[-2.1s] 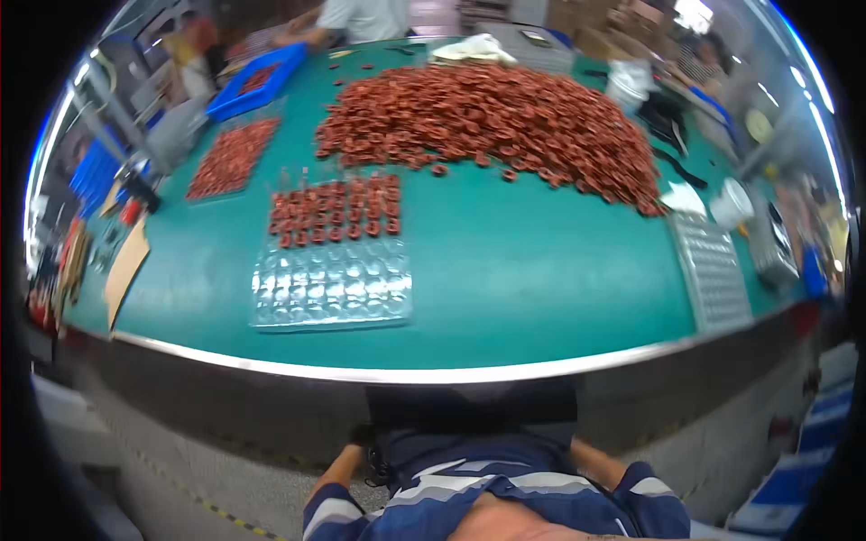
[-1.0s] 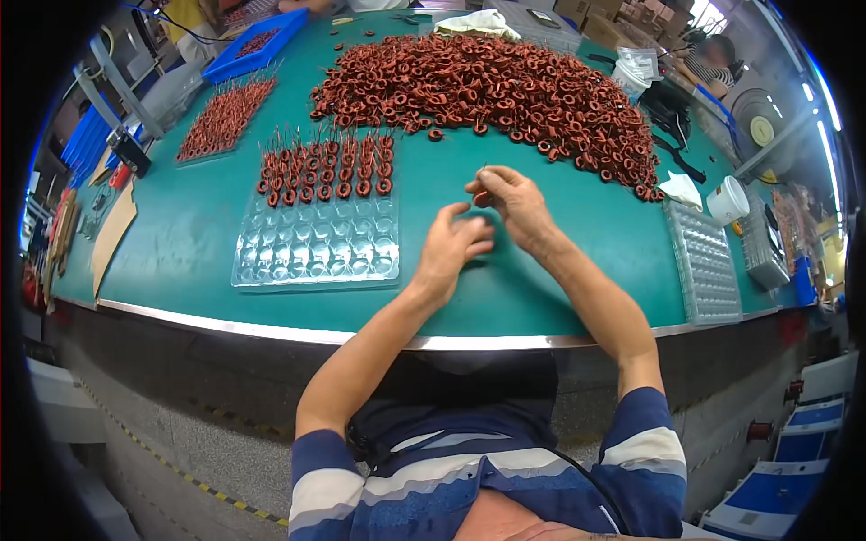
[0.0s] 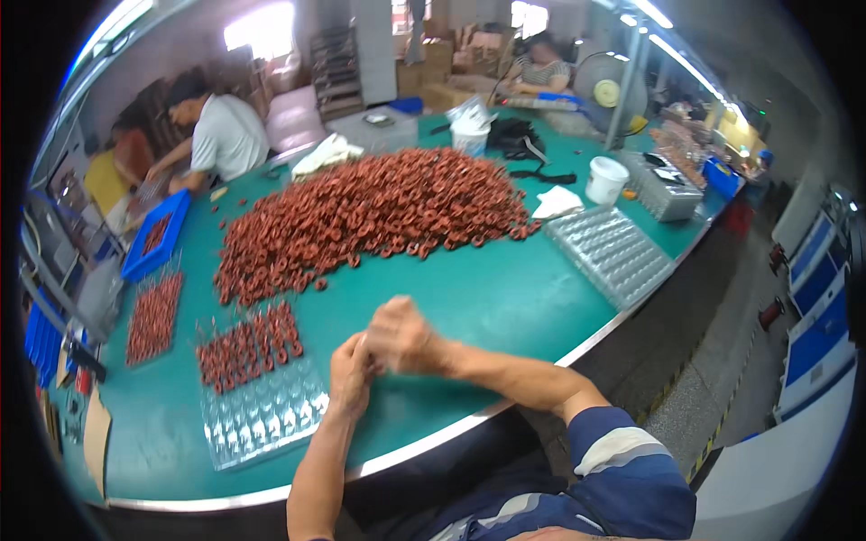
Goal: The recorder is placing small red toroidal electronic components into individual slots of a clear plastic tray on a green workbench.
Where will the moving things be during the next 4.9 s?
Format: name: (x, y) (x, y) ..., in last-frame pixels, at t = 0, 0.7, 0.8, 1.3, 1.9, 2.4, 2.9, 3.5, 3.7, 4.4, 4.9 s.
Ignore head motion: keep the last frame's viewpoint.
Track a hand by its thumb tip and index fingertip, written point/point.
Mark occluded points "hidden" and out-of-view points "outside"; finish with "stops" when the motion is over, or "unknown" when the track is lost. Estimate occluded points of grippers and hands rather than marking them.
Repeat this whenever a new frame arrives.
red toroidal coil with wire leads: (388, 314) (351, 327) (353, 325) (361, 334) (367, 326) (375, 322) (379, 340) (368, 332) (366, 329) (376, 334) (370, 302)
left hand: (365, 334)/(377, 334) (360, 328)/(360, 316) (357, 329)/(358, 318) (359, 335)/(372, 335) (357, 333)/(366, 325) (362, 330)/(359, 324) (383, 347)/(369, 339) (363, 330)/(365, 318) (359, 331)/(370, 327) (378, 338)/(380, 329) (404, 339)/(389, 323)
right hand: (375, 343)/(383, 337) (366, 316)/(367, 335) (363, 321)/(362, 339) (371, 313)/(372, 313) (373, 310)/(369, 313) (375, 312)/(380, 326) (378, 331)/(387, 337) (374, 315)/(368, 316) (377, 306)/(366, 317) (376, 321)/(373, 308) (359, 292)/(359, 293)

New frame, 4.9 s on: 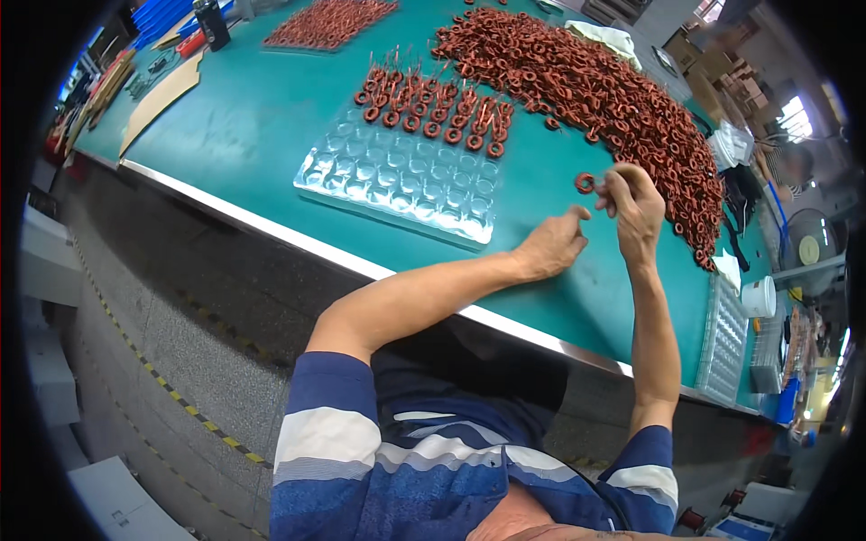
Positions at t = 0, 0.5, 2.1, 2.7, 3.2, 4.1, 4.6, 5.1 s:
red toroidal coil with wire leads: (585, 183) (360, 103) (350, 111) stops
red toroidal coil with wire leads: (552, 123) (552, 123) (575, 212) (581, 223) (569, 212) stops
left hand: (583, 237)/(582, 214) (595, 263)/(606, 243) (579, 198)/(581, 208) (587, 213)/(590, 226) (573, 203)/(580, 211) (580, 224)/(583, 217) (579, 214)/(583, 214) (585, 215)/(588, 216)
right hand: (606, 172)/(602, 171) (361, 91)/(362, 89) (594, 203)/(586, 202) (594, 212)/(586, 210) (588, 211)/(589, 211) (589, 215)/(592, 208) (589, 219)/(595, 212) (600, 206)/(589, 208)

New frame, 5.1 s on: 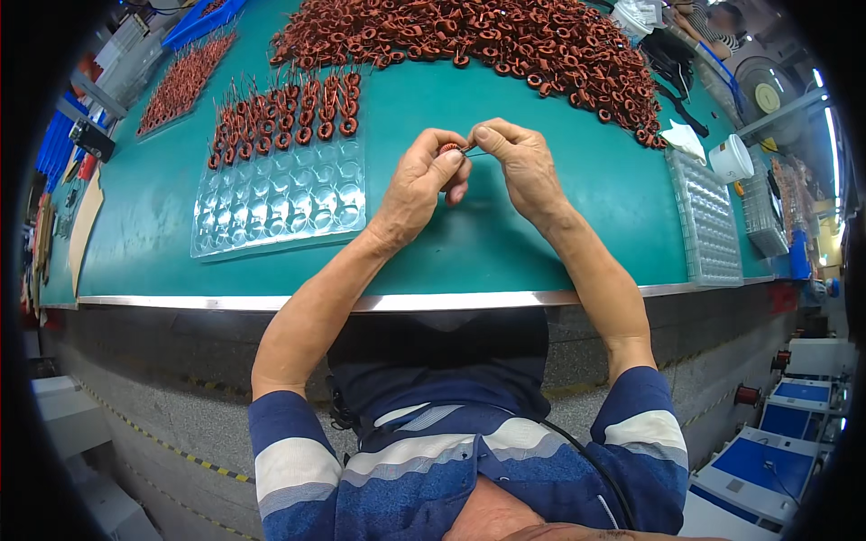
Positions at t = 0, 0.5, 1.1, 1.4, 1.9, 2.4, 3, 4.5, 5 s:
left hand: (459, 149)/(468, 147) (455, 151)/(456, 133) (451, 152)/(461, 144) (457, 152)/(473, 159) (454, 146)/(460, 146) (461, 166)/(454, 156) (458, 166)/(453, 148) stops
right hand: (479, 130)/(470, 138) (478, 131)/(457, 150) (478, 130)/(475, 121) (479, 134)/(478, 146) (479, 132)/(469, 125) (477, 142)/(467, 148) (470, 144)/(470, 160) (474, 138)/(458, 132) (481, 132)/(466, 137)

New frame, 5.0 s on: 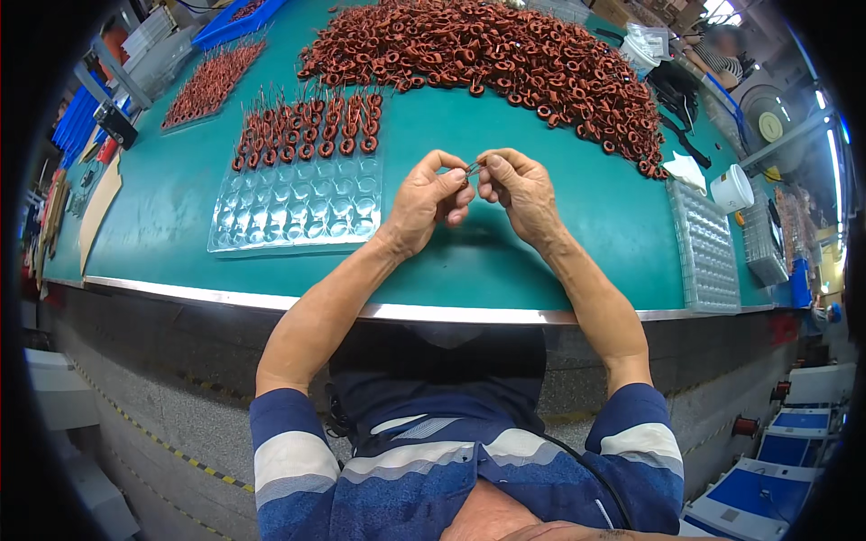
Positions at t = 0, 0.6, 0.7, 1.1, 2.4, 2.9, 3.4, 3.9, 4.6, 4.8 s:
red toroidal coil with wire leads: (456, 176) (458, 174) (454, 169) (457, 175) (233, 180) stops
red toroidal coil with wire leads: hidden hidden hidden hidden hidden hidden (483, 90) (462, 114) (464, 158) (449, 147)
red toroidal coil with wire leads: hidden hidden hidden hidden hidden hidden hidden (494, 137) (517, 143) (524, 145)
left hand: (461, 167)/(465, 169) (462, 170)/(466, 170) (463, 169)/(464, 167) (473, 181)/(469, 170) (495, 195)/(505, 182) (492, 202)/(497, 196) (494, 204)/(497, 198) (454, 141)/(469, 143) (456, 148)/(475, 158) (447, 141)/(468, 148)
right hand: (493, 155)/(479, 160) (489, 160)/(482, 163) (501, 153)/(494, 157) (485, 163)/(484, 162) (273, 94)/(278, 78) (521, 73)/(521, 57) (484, 74)/(486, 66) (493, 111)/(485, 114) (483, 166)/(474, 167) (509, 148)/(518, 134)

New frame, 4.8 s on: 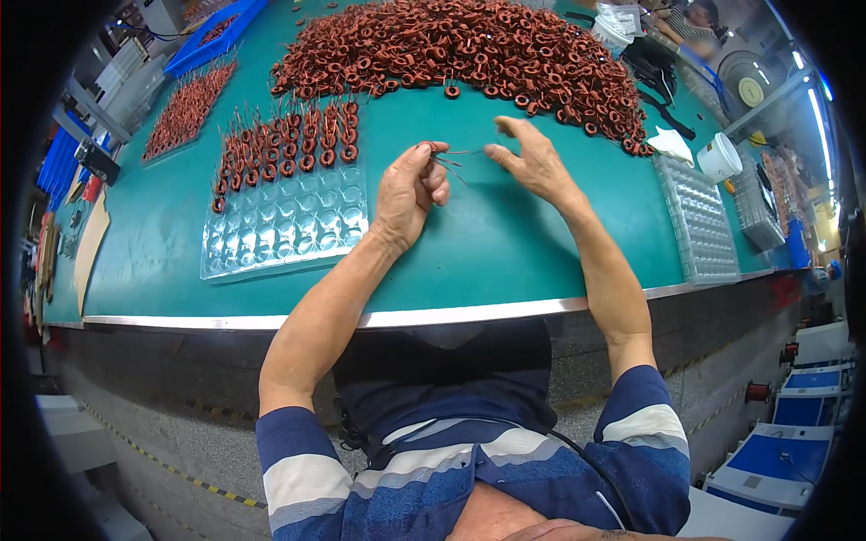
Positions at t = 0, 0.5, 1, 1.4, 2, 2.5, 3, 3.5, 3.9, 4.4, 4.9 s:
red toroidal coil with wire leads: (428, 150) (442, 163) (436, 165) (433, 165) (422, 161) (419, 158) (434, 167) (430, 172) (433, 175) (437, 175) (428, 174)
left hand: (425, 144)/(446, 149) (446, 158)/(453, 157) (455, 168)/(451, 157) (446, 165)/(445, 158) (434, 158)/(438, 151) (437, 166)/(437, 150) (430, 160)/(442, 164) (437, 166)/(447, 169) (438, 170)/(447, 170) (446, 174)/(449, 174) (438, 172)/(439, 166)
right hand: (488, 144)/(495, 128) (471, 150)/(457, 159) (465, 160)/(470, 154) (469, 152)/(465, 157) (471, 144)/(457, 155) (469, 145)/(456, 163) (471, 144)/(463, 152) (455, 161)/(453, 165) (454, 164)/(451, 162) (470, 148)/(460, 156) (454, 158)/(455, 181)

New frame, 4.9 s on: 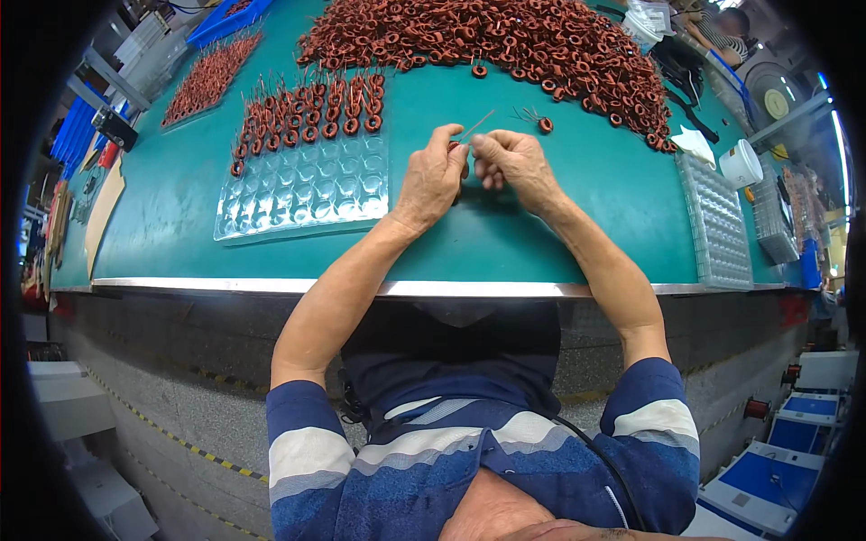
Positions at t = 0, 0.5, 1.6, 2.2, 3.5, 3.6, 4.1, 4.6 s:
red toroidal coil with wire leads: (455, 147) (475, 161) (466, 150) (473, 142) (494, 141) (476, 115) (267, 141) (255, 164)
left hand: (465, 146)/(465, 141) (485, 174)/(481, 157) (473, 146)/(480, 141) (466, 140)/(482, 148) (496, 156)/(488, 141) (497, 165)/(486, 145) (518, 187)/(518, 166) (498, 164)/(498, 160)
right hand: (481, 133)/(480, 156) (491, 143)/(494, 158) (491, 135)/(488, 142) (488, 130)/(498, 130) (503, 126)/(502, 127) (491, 97)/(490, 97) (253, 126)/(258, 123) (382, 51)/(387, 35)

